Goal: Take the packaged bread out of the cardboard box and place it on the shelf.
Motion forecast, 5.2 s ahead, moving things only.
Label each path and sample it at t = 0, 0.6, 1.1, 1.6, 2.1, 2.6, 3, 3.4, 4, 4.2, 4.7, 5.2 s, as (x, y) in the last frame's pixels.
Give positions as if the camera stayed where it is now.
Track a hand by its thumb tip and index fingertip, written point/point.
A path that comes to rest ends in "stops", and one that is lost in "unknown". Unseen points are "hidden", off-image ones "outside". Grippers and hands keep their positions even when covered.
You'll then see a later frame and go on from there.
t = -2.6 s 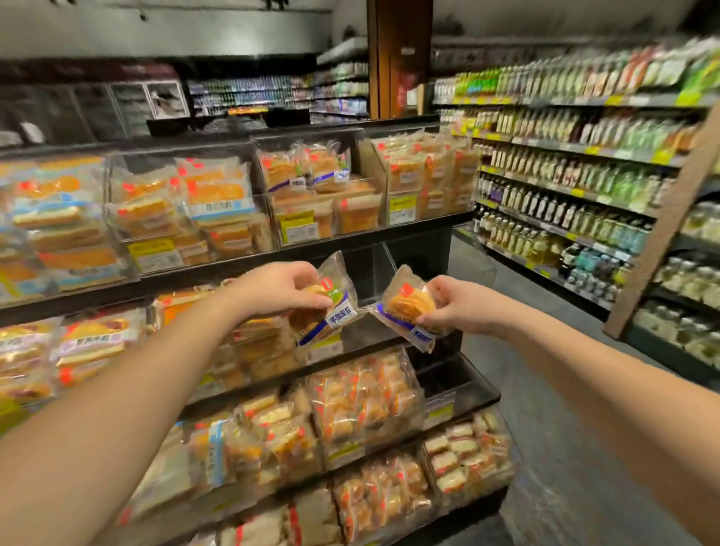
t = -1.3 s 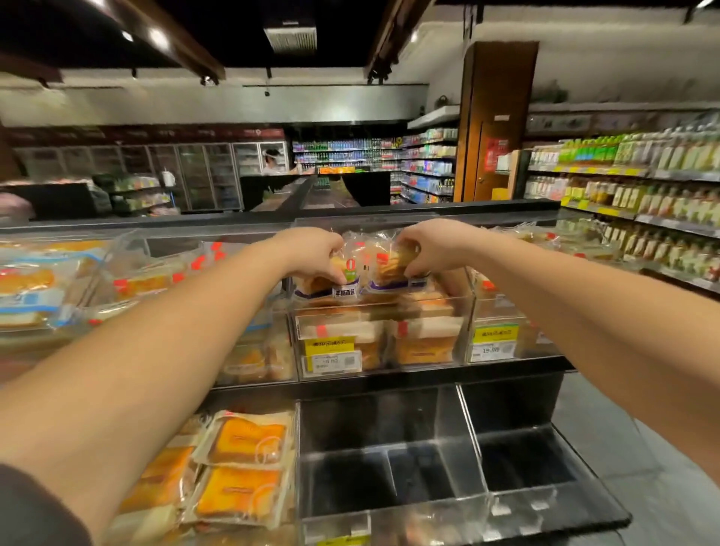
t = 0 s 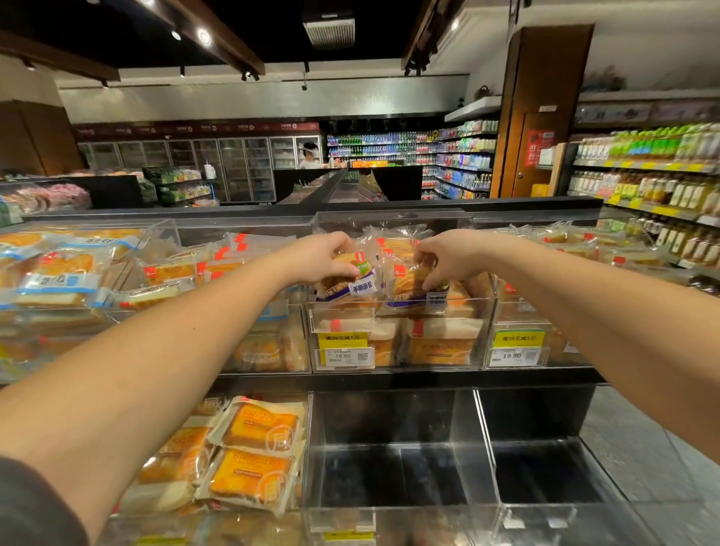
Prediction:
round bread pack with purple stripe: (344, 281) (341, 292) (347, 282) (345, 283) (331, 289) stops
round bread pack with purple stripe: (412, 284) (394, 287) (399, 283) (396, 284) (400, 276) stops
left hand: (359, 272)/(352, 247) (356, 297)/(341, 276) (355, 281)/(349, 243) (353, 284)/(351, 245) (312, 330)/(313, 293) outside unknown
right hand: (420, 286)/(414, 259) (401, 288)/(390, 249) (403, 281)/(420, 266) (400, 279)/(438, 256) (391, 328)/(416, 299) outside unknown

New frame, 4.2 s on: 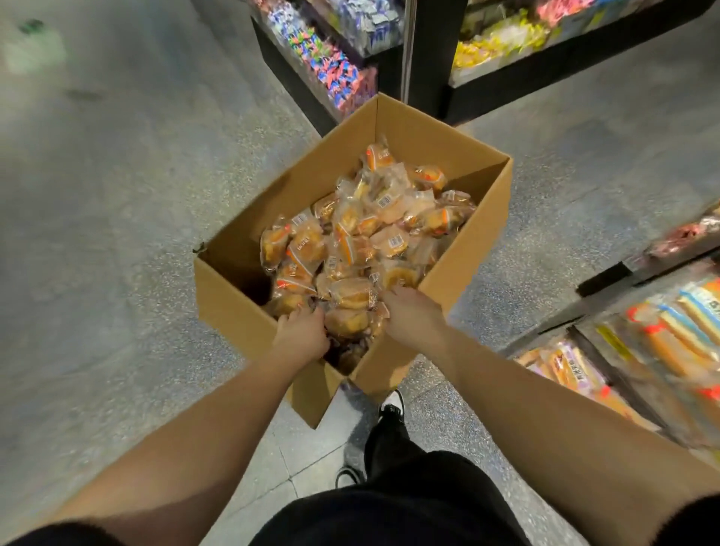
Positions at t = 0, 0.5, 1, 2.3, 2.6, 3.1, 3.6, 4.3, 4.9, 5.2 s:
round bread pack with purple stripe: (347, 322) (351, 323) (353, 317) (617, 465) outside hidden hidden hidden hidden hidden
round bread pack with purple stripe: (352, 293) (350, 294) (352, 287) outside outside hidden hidden hidden hidden hidden
left hand: (323, 334)/(319, 318) (345, 339)/(328, 322) (338, 319)/(336, 307) (611, 429)/(611, 447) outside unknown
right hand: (382, 312)/(380, 291) (373, 308)/(352, 281) (370, 295)/(354, 271) outside outside unknown

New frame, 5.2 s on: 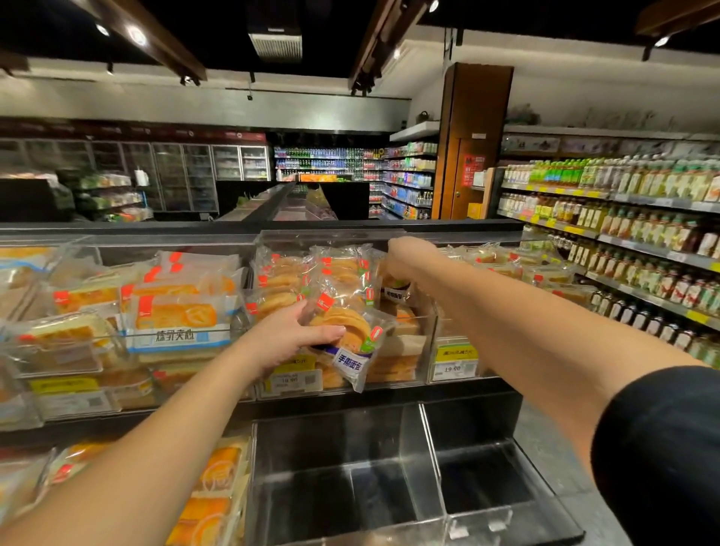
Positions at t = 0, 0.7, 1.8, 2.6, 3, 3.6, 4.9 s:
round bread pack with purple stripe: (344, 337) (347, 331) (339, 331) (339, 329) (338, 311) (348, 302) (344, 311)
round bread pack with purple stripe: (397, 279) (392, 280) (380, 265) (376, 269) (383, 266) (417, 249) (390, 274)
left hand: (351, 326)/(333, 297) (347, 323)/(337, 296) (342, 322)/(336, 308) (346, 321)/(335, 309) (338, 303)/(336, 299) (379, 247)/(371, 243) (375, 255)/(364, 251)
right hand: (395, 263)/(398, 263) (400, 264)/(393, 258) (387, 279)/(391, 258) (388, 276)/(379, 256) (388, 264)/(386, 265) (416, 246)/(429, 249) (403, 286)/(404, 283)

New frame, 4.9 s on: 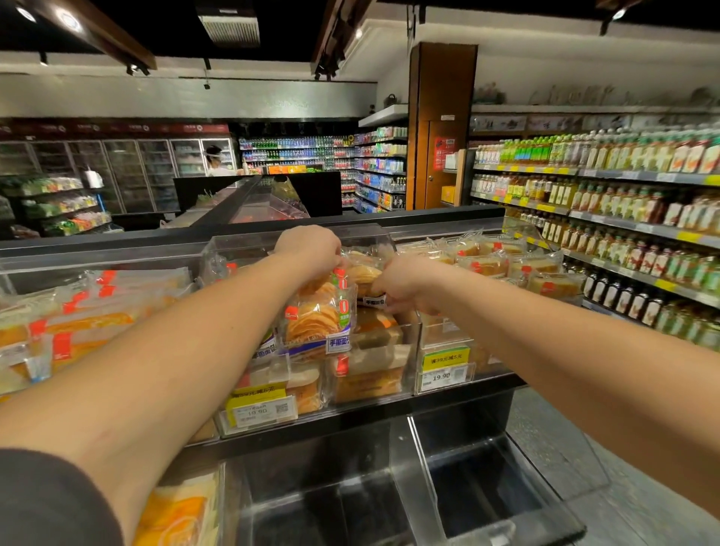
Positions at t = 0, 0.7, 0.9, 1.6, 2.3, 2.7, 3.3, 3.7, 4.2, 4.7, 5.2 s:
round bread pack with purple stripe: (364, 278) (353, 269) (349, 269) (353, 268) (363, 289) stops
left hand: (347, 256)/(334, 252) (341, 257)/(346, 251) (332, 257)/(336, 254) (337, 263)/(332, 241) (298, 282)/(294, 274) outside unknown
right hand: (380, 290)/(382, 286) (368, 286)/(369, 251) (378, 280)/(375, 268) (382, 284)/(367, 251) (366, 299)/(378, 271) outside unknown

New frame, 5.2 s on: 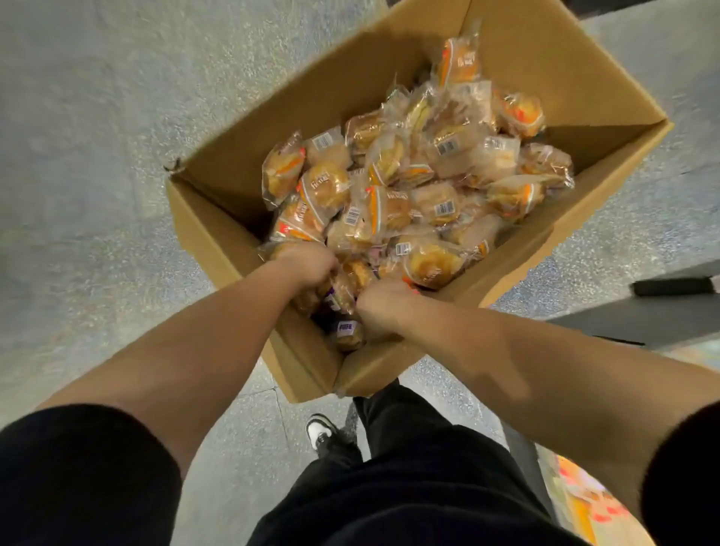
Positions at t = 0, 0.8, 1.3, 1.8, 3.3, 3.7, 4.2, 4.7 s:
round bread pack with purple stripe: (306, 294) (303, 249) (304, 253) (298, 225) hidden hidden hidden hidden
round bread pack with purple stripe: (347, 333) (347, 333) (336, 332) (340, 308) outside hidden hidden hidden
left hand: (321, 278)/(325, 275) (291, 234)/(291, 237) (289, 242)/(288, 242) (275, 224)/(272, 223) unknown
right hand: (372, 324)/(375, 320) (367, 311)/(365, 317) (350, 326)/(337, 299) (345, 323)/(333, 275) unknown

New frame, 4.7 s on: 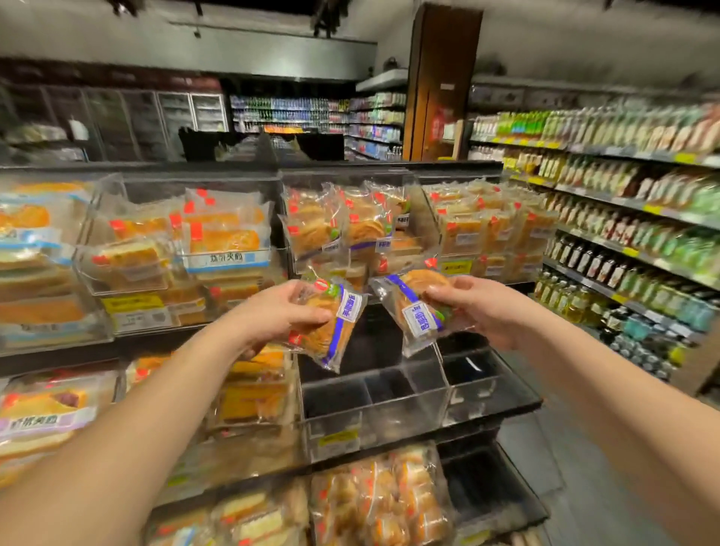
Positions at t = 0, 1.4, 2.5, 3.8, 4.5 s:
round bread pack with purple stripe: (327, 321) (372, 243) (426, 191) (411, 229) (406, 230)
round bread pack with purple stripe: (417, 303) (405, 209) hidden (400, 202) (400, 202)
left hand: (335, 314)/(326, 296) (377, 245)/(373, 220) (418, 196)/(414, 180) (405, 214)/(399, 203) (403, 215)/(391, 205)
right hand: (422, 292)/(423, 296) (396, 211)/(391, 201) (426, 153)/(419, 160) (421, 210)/(414, 204) (418, 211)/(408, 207)

